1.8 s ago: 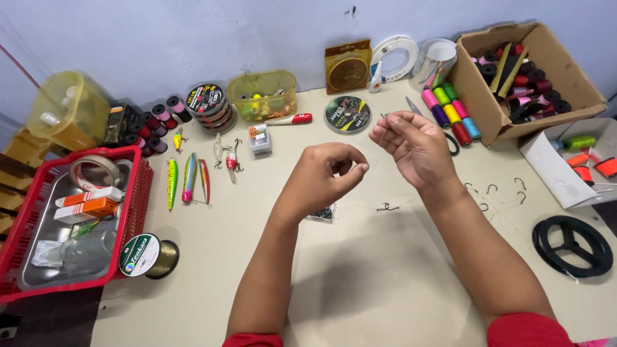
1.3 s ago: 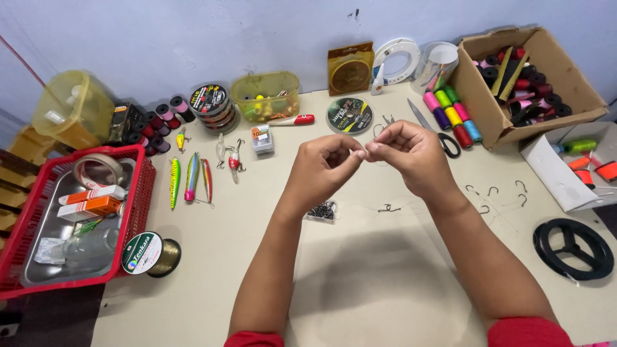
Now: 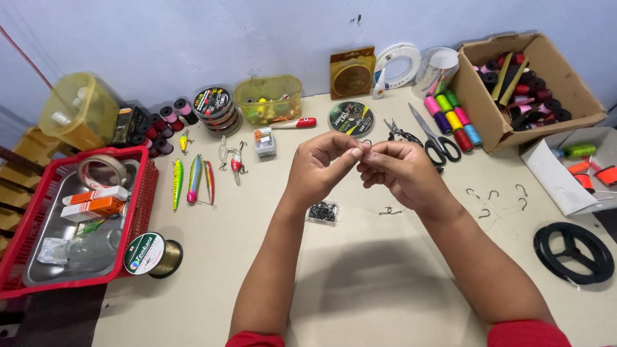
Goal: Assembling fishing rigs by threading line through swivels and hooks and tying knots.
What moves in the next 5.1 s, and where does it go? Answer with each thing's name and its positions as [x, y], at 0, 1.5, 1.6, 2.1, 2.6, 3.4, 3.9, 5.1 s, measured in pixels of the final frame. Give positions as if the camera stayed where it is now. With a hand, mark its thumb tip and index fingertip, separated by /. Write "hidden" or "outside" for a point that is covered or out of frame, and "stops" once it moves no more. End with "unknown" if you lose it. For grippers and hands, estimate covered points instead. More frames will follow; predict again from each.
small black fishing hook: [366, 144] [366, 160] [364, 164] [363, 179] [366, 186] [377, 180] [399, 150] [379, 147]
thin clear fishing line: [362, 154] [367, 172] [365, 174] hidden hidden [370, 185] [369, 165] [374, 160]
left hand: [359, 151]/[361, 149] [357, 162]/[359, 163] [356, 169]/[358, 171] [357, 182]/[360, 183] [360, 186]/[359, 188] [361, 188]/[361, 189] [355, 173]/[358, 171] [365, 163]/[364, 169]
right hand: [370, 156]/[364, 160] [374, 158]/[372, 155] [374, 162]/[372, 154] [368, 180]/[359, 175] [370, 192]/[361, 181] [378, 181]/[381, 176] [405, 151]/[410, 148] [387, 155]/[389, 143]

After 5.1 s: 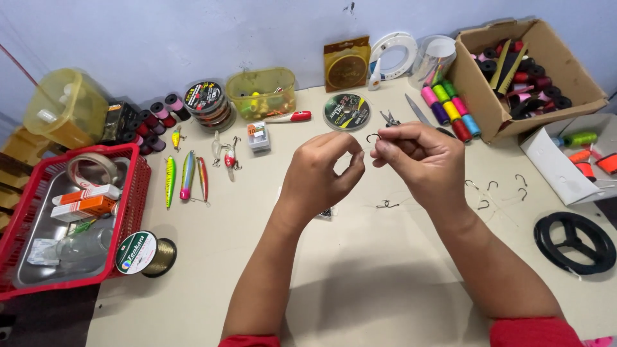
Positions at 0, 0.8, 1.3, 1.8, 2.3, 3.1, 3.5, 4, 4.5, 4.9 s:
small black fishing hook: [372, 137] [366, 144] [368, 161] [362, 177] [368, 182] [411, 170] [408, 136] [390, 140] [380, 141] [377, 139]
thin clear fishing line: [366, 151] [364, 152] hidden hidden hidden [370, 177] [372, 166] [373, 157] [375, 160] [369, 155]
left hand: [358, 154]/[356, 161] [356, 149]/[357, 155] [358, 156]/[358, 160] [357, 173]/[356, 180] [359, 190]/[357, 192] [357, 179]/[353, 186] [360, 171]/[362, 171] [357, 160]/[359, 156] [363, 162]/[365, 158] [358, 158]/[360, 155]
right hand: [380, 145]/[382, 133] [374, 147]/[375, 139] [374, 165]/[368, 143] [367, 176]/[357, 174] [370, 182]/[362, 177] [421, 167]/[420, 165] [414, 140]/[412, 132] [399, 141]/[396, 131] [385, 146]/[383, 130] [383, 146]/[381, 126]

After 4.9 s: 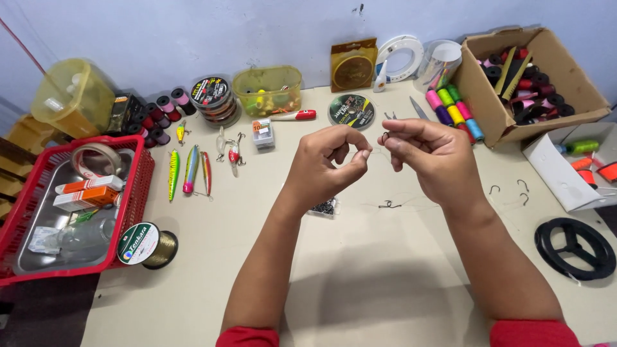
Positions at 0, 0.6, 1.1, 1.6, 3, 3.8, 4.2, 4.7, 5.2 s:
small black fishing hook: [385, 136] [375, 145] [371, 163] [372, 175] [431, 136] [436, 116] [436, 119] [445, 104] [448, 104]
thin clear fishing line: [377, 151] [373, 152] hidden hidden [377, 155] [387, 145] [386, 153] hidden hidden
left hand: [366, 153]/[368, 150] [364, 149]/[367, 150] [363, 156]/[361, 160] [365, 175]/[363, 178] [366, 158]/[362, 163] [371, 148]/[376, 147] [377, 157]/[382, 154] [377, 160]/[383, 153] [370, 153]/[384, 152]
right hand: [390, 144]/[390, 124] [382, 147]/[382, 138] [379, 164]/[371, 147] [379, 173]/[369, 172] [445, 134]/[444, 130] [448, 105]/[445, 100] [444, 104]/[442, 100] [447, 106]/[450, 100] [448, 108]/[454, 100]

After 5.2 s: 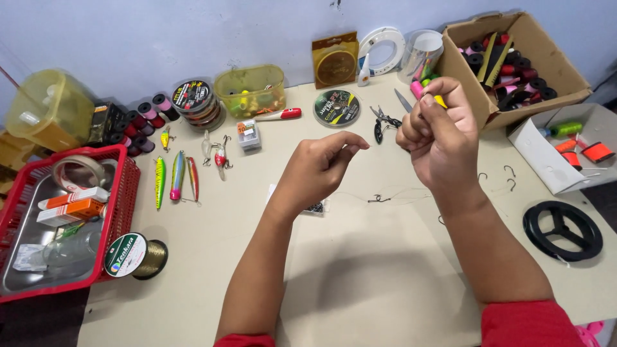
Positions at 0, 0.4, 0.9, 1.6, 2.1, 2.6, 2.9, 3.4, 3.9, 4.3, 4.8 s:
small black fishing hook: [424, 94] [430, 89] [429, 91] [434, 98] [458, 96] [457, 93] [439, 83] [401, 114] [396, 117] stops
thin clear fishing line: hidden hidden hidden hidden hidden [394, 136] [380, 130] [384, 136] [380, 135] stops
left hand: [350, 149]/[365, 147] [344, 141]/[358, 139] [347, 152]/[359, 150] [387, 157]/[389, 153] [394, 164]/[390, 169] [377, 151]/[375, 155] [360, 139]/[359, 146] [372, 144]/[369, 165] [362, 147]/[346, 170] stops
right hand: [425, 99]/[430, 91] [429, 92]/[435, 83] [425, 94]/[431, 86] [437, 100]/[442, 92] [464, 98]/[467, 96] [467, 86]/[471, 84] [441, 88]/[441, 85] [406, 116]/[406, 106] [400, 119]/[399, 113] stops

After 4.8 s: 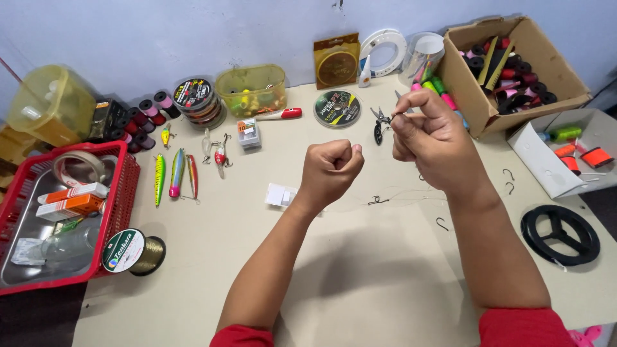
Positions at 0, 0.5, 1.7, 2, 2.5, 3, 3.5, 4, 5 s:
small black fishing hook: [393, 117] [403, 108] [424, 106] [404, 136] [438, 85] [423, 102] [423, 94] [435, 90] [451, 87]
thin clear fishing line: [377, 135] [382, 130] [377, 116] [365, 134] [369, 134] hidden hidden hidden hidden
left hand: [355, 147]/[341, 172] [360, 143]/[338, 170] [337, 131]/[337, 127] [341, 135]/[344, 132] [355, 141]/[357, 145] [365, 155]/[375, 153] [367, 159]/[373, 155] [365, 153]/[372, 151] [362, 149]/[361, 147]
right hand: [396, 119]/[397, 113] [406, 113]/[406, 105] [432, 101]/[435, 99] [407, 137]/[408, 140] [437, 89]/[440, 93] [427, 87]/[430, 92] [422, 96]/[427, 90] [433, 93]/[439, 86] [452, 87]/[457, 83]

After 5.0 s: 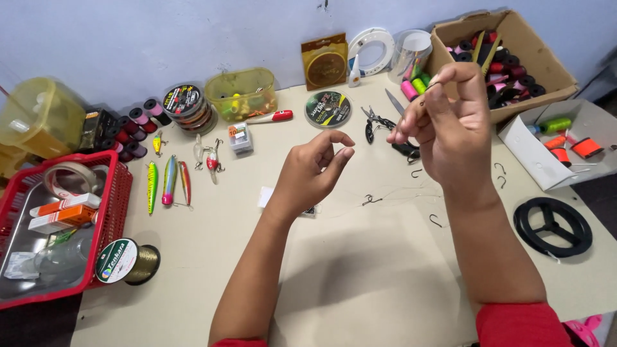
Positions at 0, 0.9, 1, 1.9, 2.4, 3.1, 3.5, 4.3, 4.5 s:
small black fishing hook: [433, 88] [409, 109] [411, 108] [431, 73] [346, 139] [338, 151] [333, 159] [313, 171] [365, 159]
thin clear fishing line: hidden [364, 175] [359, 177] [352, 151] [318, 158] [302, 164] [299, 154] [317, 147] [370, 141]
left hand: [350, 151]/[349, 150] [290, 195]/[291, 170] [295, 195]/[296, 178] [295, 194]/[295, 206] [295, 168]/[298, 172] [281, 149]/[285, 154] [273, 147]/[277, 152] [260, 152]/[265, 156] [264, 159]/[267, 164]
right hand: [434, 87]/[438, 84] [416, 109]/[418, 105] [420, 110]/[426, 106] [432, 77]/[436, 77] [352, 142]/[347, 133] [320, 157]/[316, 147] [316, 150]/[311, 136] [366, 119]/[363, 121] [387, 125]/[383, 123]

